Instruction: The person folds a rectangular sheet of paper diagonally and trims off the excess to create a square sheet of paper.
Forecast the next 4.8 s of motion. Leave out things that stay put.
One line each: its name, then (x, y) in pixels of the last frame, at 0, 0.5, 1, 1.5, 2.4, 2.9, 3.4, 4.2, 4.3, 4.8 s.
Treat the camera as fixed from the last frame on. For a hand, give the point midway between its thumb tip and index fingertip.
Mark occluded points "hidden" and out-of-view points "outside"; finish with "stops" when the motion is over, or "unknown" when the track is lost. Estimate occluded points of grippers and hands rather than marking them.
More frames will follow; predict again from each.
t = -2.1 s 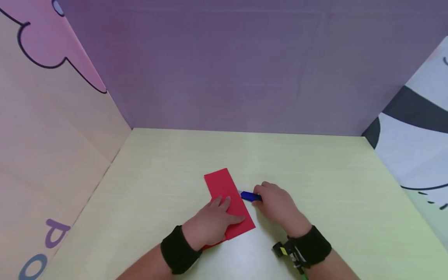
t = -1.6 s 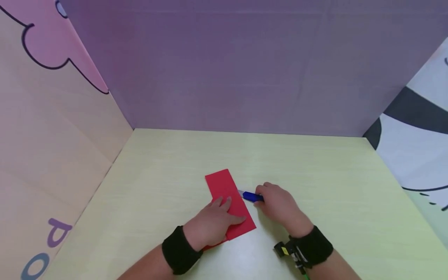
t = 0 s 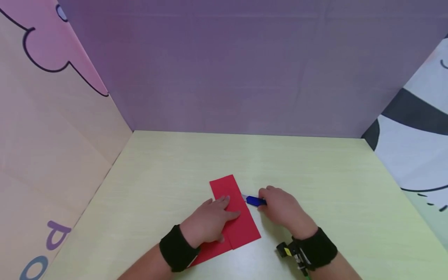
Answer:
red paper sheet: (228, 222) (228, 222) (228, 222) (229, 224) (229, 230) (229, 230) (228, 230) (229, 232) (229, 232) (228, 236)

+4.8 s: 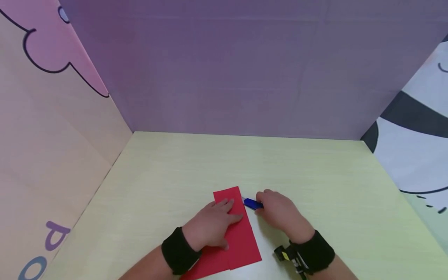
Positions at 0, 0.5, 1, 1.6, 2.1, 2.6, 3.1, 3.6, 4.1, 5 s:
red paper sheet: (227, 237) (227, 238) (227, 238) (227, 239) (227, 239) (227, 239) (227, 239) (224, 241) (222, 243) (221, 245)
blue utility knife: (262, 207) (263, 206) (262, 204) (262, 203) (261, 201) (263, 202) (260, 200) (266, 200) (267, 207) (299, 206)

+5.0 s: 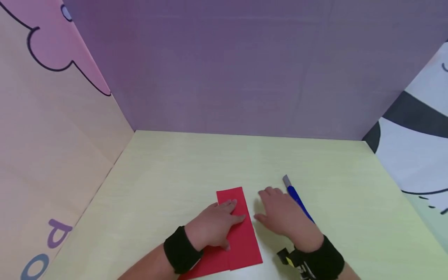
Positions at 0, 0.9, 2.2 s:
red paper sheet: (223, 244) (220, 245) (229, 233)
narrow red paper strip: (239, 227) (237, 225) (255, 216)
left hand: (238, 235) (225, 229) (215, 228)
right hand: (260, 205) (234, 226) (252, 218)

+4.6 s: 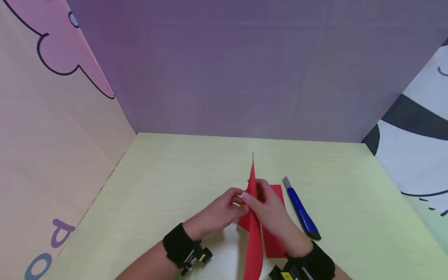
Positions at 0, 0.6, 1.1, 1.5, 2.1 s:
red paper sheet: (253, 223) (254, 223) (244, 213) (237, 214) (225, 201)
left hand: (249, 201) (245, 212) (231, 193) (212, 179) (202, 170)
right hand: (246, 188) (248, 186) (252, 184) (252, 187) (253, 195)

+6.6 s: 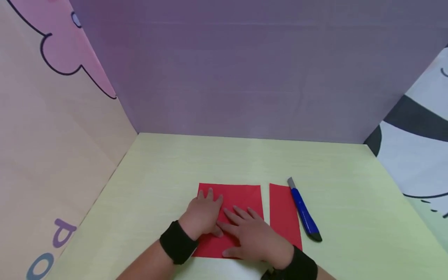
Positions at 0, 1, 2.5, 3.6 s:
left hand: (222, 217) (206, 226) (200, 232) (199, 232)

